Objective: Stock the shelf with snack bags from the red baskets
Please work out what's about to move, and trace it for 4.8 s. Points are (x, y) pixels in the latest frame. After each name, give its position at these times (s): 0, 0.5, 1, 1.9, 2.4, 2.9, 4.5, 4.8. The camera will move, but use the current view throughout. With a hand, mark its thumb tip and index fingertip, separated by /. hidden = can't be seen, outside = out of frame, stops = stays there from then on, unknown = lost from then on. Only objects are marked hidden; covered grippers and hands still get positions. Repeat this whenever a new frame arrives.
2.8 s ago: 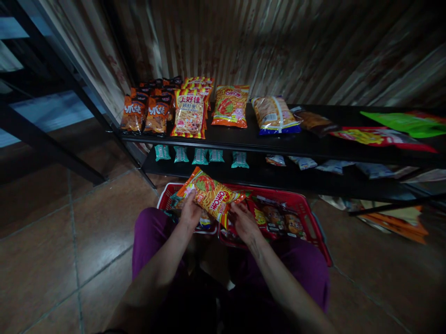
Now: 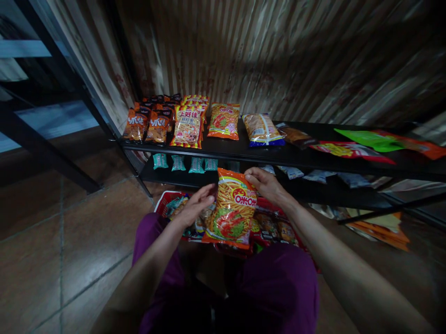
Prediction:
orange Mimi snack bag: (232, 210) (228, 212) (228, 215) (223, 196) (221, 193) (226, 196) (221, 191) (222, 190)
left hand: (212, 198)/(214, 186) (219, 185)/(217, 186) (218, 183)/(215, 186) (209, 168)/(206, 172) (205, 167)/(203, 169) (203, 170)/(206, 173) unknown
right hand: (244, 177)/(246, 180) (243, 179)/(241, 179) (249, 179)/(243, 184) (227, 222)/(231, 225) (229, 221)/(236, 224) (234, 224)/(236, 224) (248, 214)/(244, 212) (247, 214)/(245, 212)

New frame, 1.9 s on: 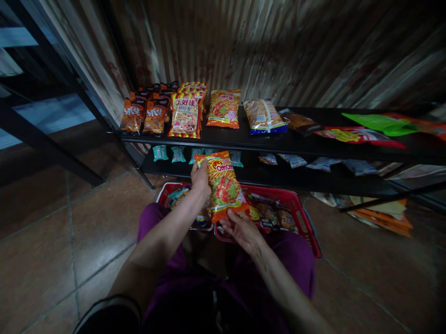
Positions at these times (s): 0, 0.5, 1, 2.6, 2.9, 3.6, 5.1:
orange Mimi snack bag: (222, 185) (220, 182) (225, 185) (220, 180) (221, 179) (227, 175) (225, 188)
right hand: (226, 210)/(230, 213) (228, 209)/(235, 212) (232, 211)/(235, 212) (246, 202)/(243, 201) (246, 201)/(244, 201) (248, 202)/(243, 198) (241, 203)/(232, 199)

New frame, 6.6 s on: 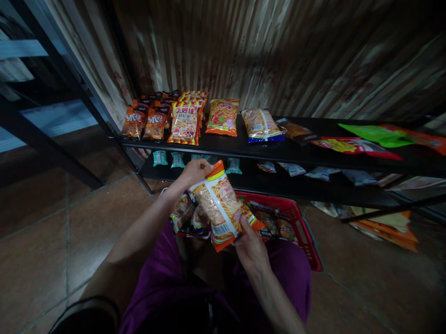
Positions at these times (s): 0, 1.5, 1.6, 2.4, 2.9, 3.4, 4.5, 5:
orange Mimi snack bag: (220, 204) (224, 190) (224, 191) (220, 193) (219, 192) (222, 192) (223, 192) (225, 194)
left hand: (212, 167)/(208, 171) (215, 184)/(218, 185) (215, 185)/(220, 185) (216, 202)/(212, 189) (210, 206)/(210, 191) (212, 207)/(214, 192) (220, 194)/(217, 189) (222, 201)/(216, 195)
right hand: (243, 214)/(239, 210) (230, 218)/(236, 215) (230, 219)/(236, 217) (253, 210)/(245, 203) (242, 214)/(244, 201) (247, 215)/(247, 207) (236, 223)/(237, 206) (226, 223)/(239, 201)

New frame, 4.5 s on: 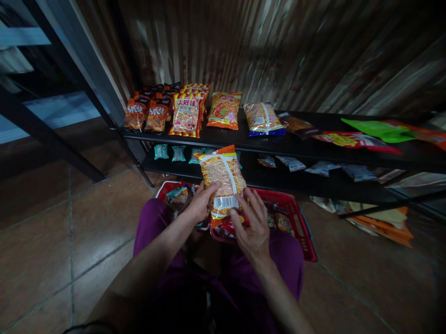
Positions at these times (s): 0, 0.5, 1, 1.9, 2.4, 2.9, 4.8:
orange Mimi snack bag: (223, 182) (225, 184) (228, 190) (243, 192) (238, 192) (236, 193) (232, 171)
right hand: (234, 211)/(236, 194) (225, 211)/(238, 191) (216, 214)/(240, 188) (247, 206)/(248, 193) (251, 202)/(244, 194) (248, 201)/(243, 192) unknown

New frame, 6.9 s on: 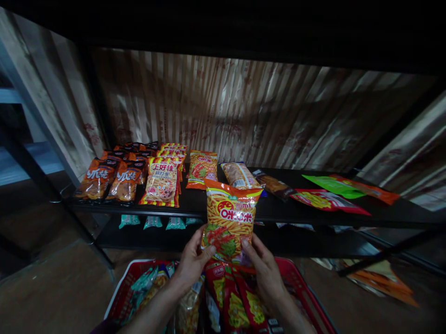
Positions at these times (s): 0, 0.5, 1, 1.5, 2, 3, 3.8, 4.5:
orange Mimi snack bag: (230, 223) (228, 210) (222, 210) (225, 224) (226, 227) (214, 213) (219, 207) (209, 173)
left hand: (216, 246)/(213, 224) (213, 231)/(209, 214) (210, 236)/(208, 216) (211, 250)/(212, 227) (211, 252)/(211, 226) (201, 232)/(205, 219) (201, 230)/(201, 215) (200, 202)/(196, 186)
right hand: (244, 240)/(237, 229) (240, 228)/(238, 213) (235, 222)/(233, 210) (246, 197)/(243, 193) (244, 194)/(247, 195) (231, 233)/(230, 220) (232, 227)/(232, 222) (219, 188)/(220, 182)

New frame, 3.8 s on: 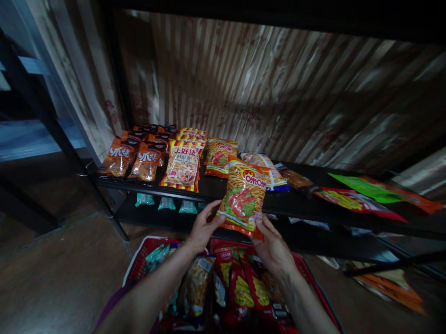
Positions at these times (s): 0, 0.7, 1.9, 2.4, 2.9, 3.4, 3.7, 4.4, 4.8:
orange Mimi snack bag: (244, 197) (232, 161) (226, 162) stops
left hand: (225, 217)/(223, 202) (221, 190)/(218, 174) (223, 176)/(211, 164) (221, 169)/(208, 161) (222, 170)/(213, 167) (221, 168)/(212, 160) (221, 169)/(212, 157) (221, 171)/(213, 158) (220, 170)/(210, 161)
right hand: (256, 218)/(256, 212) (242, 177)/(243, 171) (235, 179)/(240, 167) (244, 164)/(242, 163) (238, 165)/(234, 164) (238, 165)/(236, 166) (235, 155)/(237, 143) (223, 141)/(224, 136) (248, 166)/(248, 161)

